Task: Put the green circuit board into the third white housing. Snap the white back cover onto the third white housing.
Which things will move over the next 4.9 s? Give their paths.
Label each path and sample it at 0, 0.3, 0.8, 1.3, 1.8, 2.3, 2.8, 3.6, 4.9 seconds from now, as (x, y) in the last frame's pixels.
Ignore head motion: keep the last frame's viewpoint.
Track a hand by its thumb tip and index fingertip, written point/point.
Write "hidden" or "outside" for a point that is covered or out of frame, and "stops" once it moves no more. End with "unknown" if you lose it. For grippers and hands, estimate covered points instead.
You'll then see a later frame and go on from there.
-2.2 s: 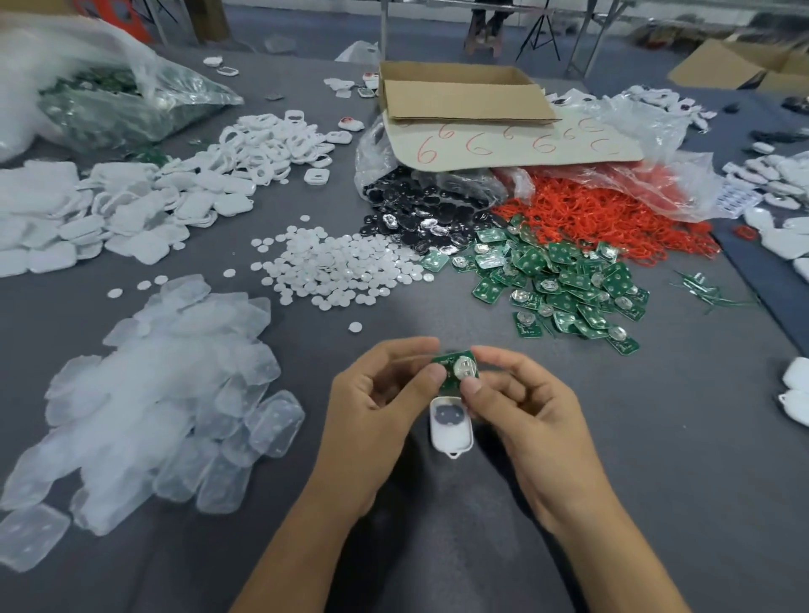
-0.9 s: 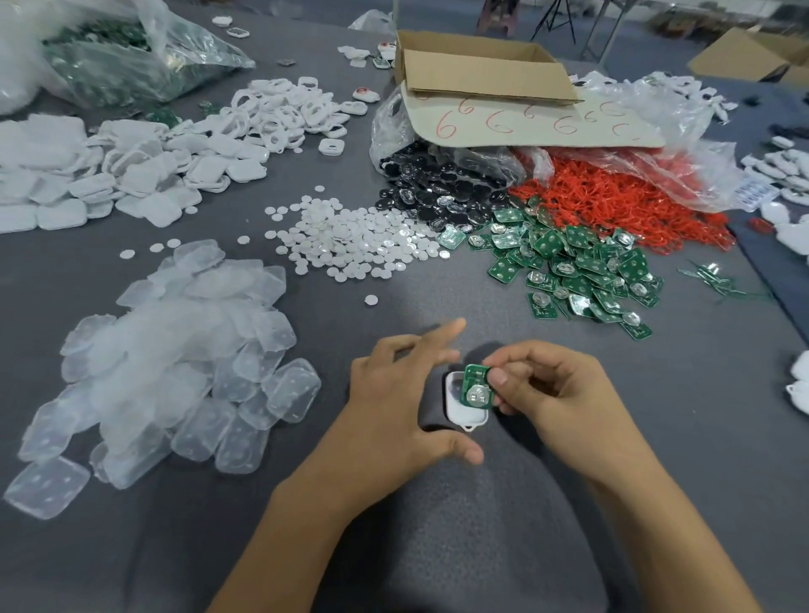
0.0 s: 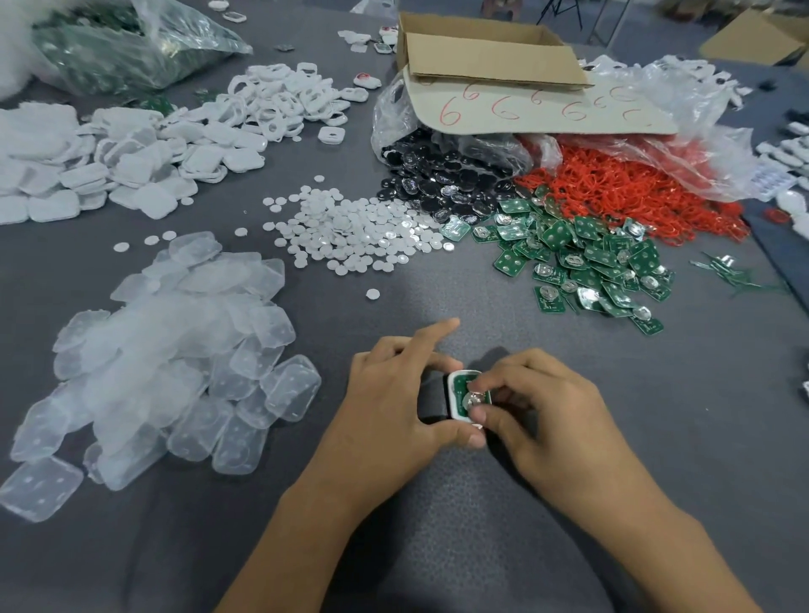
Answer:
white back cover: hidden hidden hidden hidden hidden hidden hidden (197, 178) (530, 513)
left hand: (489, 442)/(462, 321) (487, 441)/(463, 321) (486, 442)/(463, 326) (488, 445)/(466, 329) (485, 444)/(466, 338) (493, 454)/(470, 342) (219, 256)/(226, 216) (172, 161)/(179, 164) (502, 506)/(530, 469)
right hand: (475, 410)/(472, 397) (484, 411)/(473, 394) (486, 411)/(471, 395) (482, 409)/(472, 396) (474, 409)/(469, 402) (476, 406)/(469, 381) (242, 284)/(222, 250) (208, 176)/(199, 155) (559, 537)/(551, 482)

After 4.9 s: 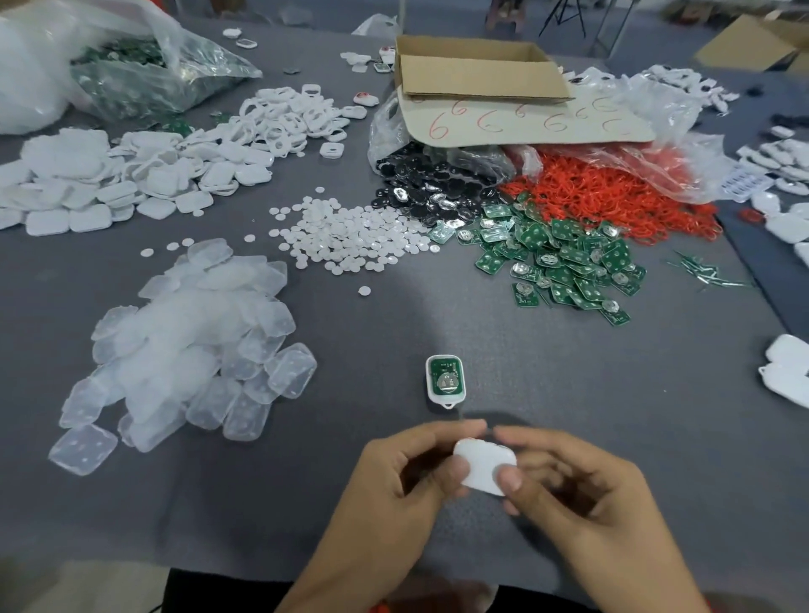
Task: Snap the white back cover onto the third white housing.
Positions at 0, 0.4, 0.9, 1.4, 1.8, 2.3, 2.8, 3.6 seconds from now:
white key fob housing: (445, 380) (445, 378) (441, 379) (451, 382) (447, 385) (445, 386) (457, 385) (463, 377)
white back cover: (484, 465) (539, 428) (536, 436) (510, 393) (447, 374) (441, 376) (450, 377) (465, 370)
left hand: (465, 464)/(487, 431) (460, 381)/(435, 344) (451, 386)/(433, 348) (465, 404)/(431, 328) (450, 408)/(415, 323) (441, 402)/(419, 328) (450, 388)/(452, 368) (457, 395)/(454, 365)
right hand: (504, 481)/(499, 437) (525, 439)/(552, 431) (521, 472)/(504, 411) (506, 424)/(498, 392) (447, 404)/(437, 371) (441, 409)/(430, 381) (461, 399)/(445, 372) (470, 392)/(469, 364)

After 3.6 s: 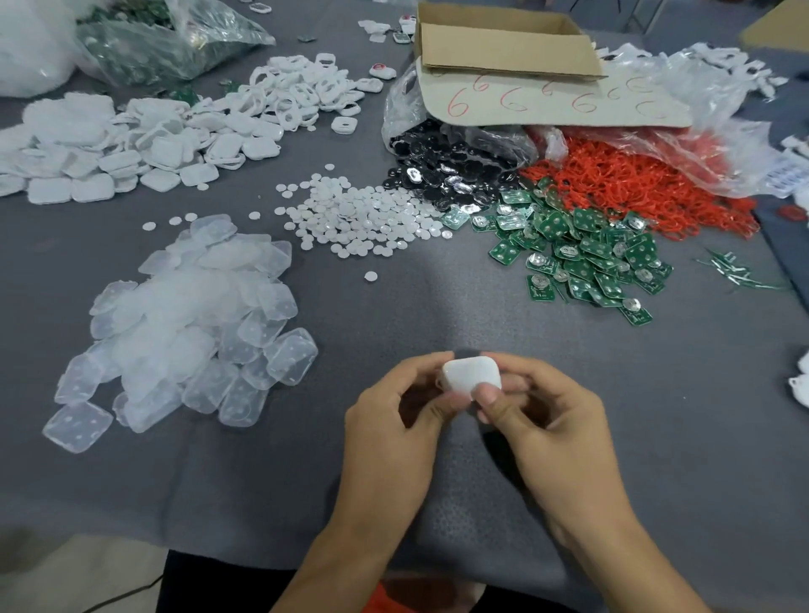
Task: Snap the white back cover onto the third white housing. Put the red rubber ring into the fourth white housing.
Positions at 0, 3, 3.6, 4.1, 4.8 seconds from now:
white key fob housing: (470, 377) hidden (807, 389) stops
white back cover: (473, 374) hidden outside stops

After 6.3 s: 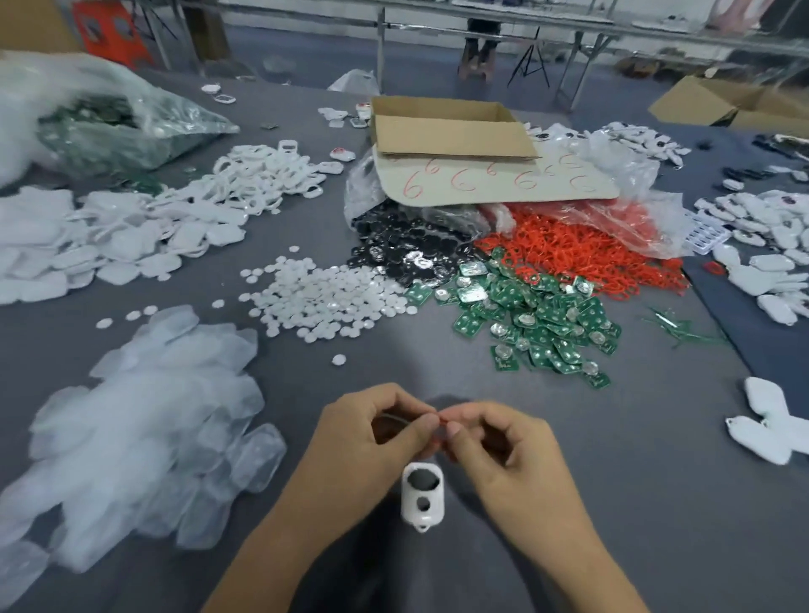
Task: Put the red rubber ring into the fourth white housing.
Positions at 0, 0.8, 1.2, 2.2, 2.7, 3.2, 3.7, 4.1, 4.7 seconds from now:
red rubber ring: (441, 423) (427, 482) (447, 490) (419, 475) (415, 474) (416, 474) (419, 476) (420, 474) (464, 493)
left hand: (435, 422)/(439, 422) (421, 498)/(418, 478) (430, 474)/(442, 499) (444, 539)/(402, 419) (439, 537)/(409, 435) (440, 537)/(413, 455) (436, 531)/(419, 454) (439, 529)/(421, 462) (437, 530)/(412, 457)
right hand: (449, 423)/(436, 423) (423, 504)/(410, 466) (433, 506)/(433, 473) (427, 486)/(412, 475) (418, 498)/(416, 484) (415, 498)/(422, 470) (435, 489)/(419, 470) (450, 487)/(436, 485) (479, 492)/(454, 480)

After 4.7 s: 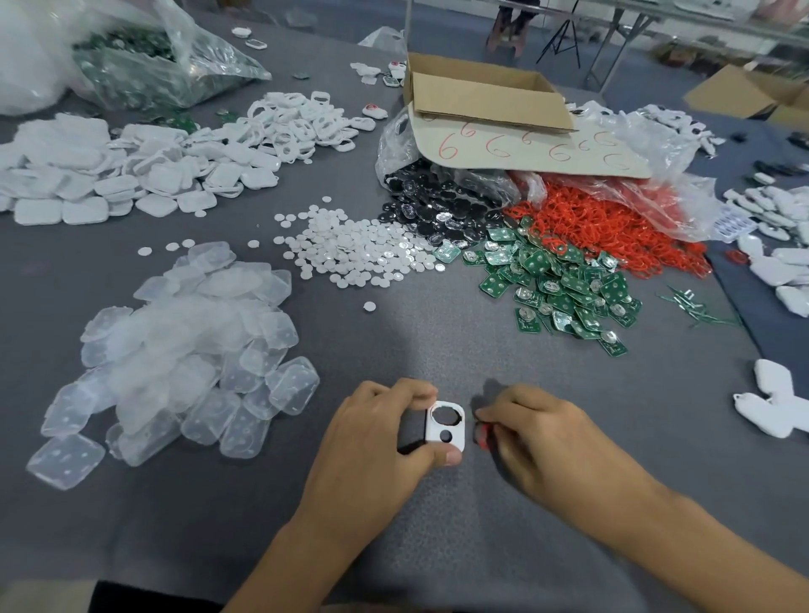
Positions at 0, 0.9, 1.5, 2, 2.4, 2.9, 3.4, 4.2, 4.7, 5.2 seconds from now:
red rubber ring: (484, 435) (484, 475) (471, 458) (457, 452) (456, 412) (439, 414) stops
left hand: (458, 463)/(438, 397) (461, 461)/(440, 396) (479, 467)/(477, 448) (452, 435)/(448, 437) (456, 456)/(426, 368) (461, 460)/(426, 361) (455, 461)/(430, 383) (459, 460)/(432, 400) stops
right hand: (498, 435)/(475, 422) (486, 485)/(476, 470) (468, 467)/(487, 465) (449, 463)/(452, 439) (467, 426)/(458, 402) (444, 425)/(426, 413) (438, 438)/(437, 416) (429, 429)/(440, 419) (454, 436)/(449, 429) (450, 449)/(444, 422)

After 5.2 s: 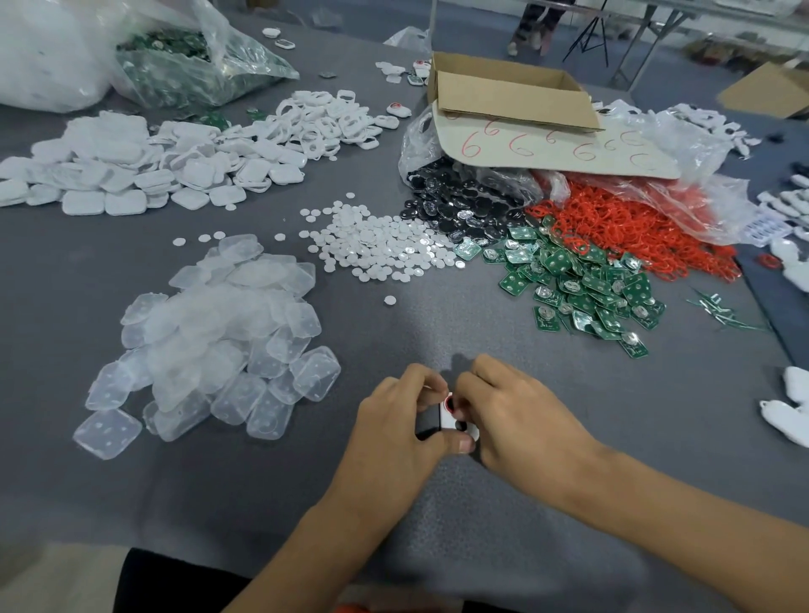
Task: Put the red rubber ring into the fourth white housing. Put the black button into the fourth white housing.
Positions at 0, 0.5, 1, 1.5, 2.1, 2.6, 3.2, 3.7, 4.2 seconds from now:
white key fob housing: (456, 418) (455, 417) (455, 410) (455, 417) (460, 416) (454, 409) hidden hidden (463, 366)
black button: hidden hidden hidden hidden hidden hidden hidden (493, 206) (535, 337)
left hand: (474, 446)/(448, 395) (475, 443)/(449, 398) (481, 437)/(452, 374) (476, 439)/(457, 398) (474, 446)/(463, 389) (465, 433)/(467, 381) (480, 228)/(492, 210) (486, 221)/(490, 200) (525, 356)/(527, 319)
right hand: (466, 441)/(461, 415) (477, 445)/(466, 421) (480, 418)/(470, 414) (474, 428)/(463, 418) (484, 425)/(462, 385) (468, 424)/(459, 386) (487, 208)/(476, 202) (494, 218)/(493, 192) (543, 346)/(522, 323)

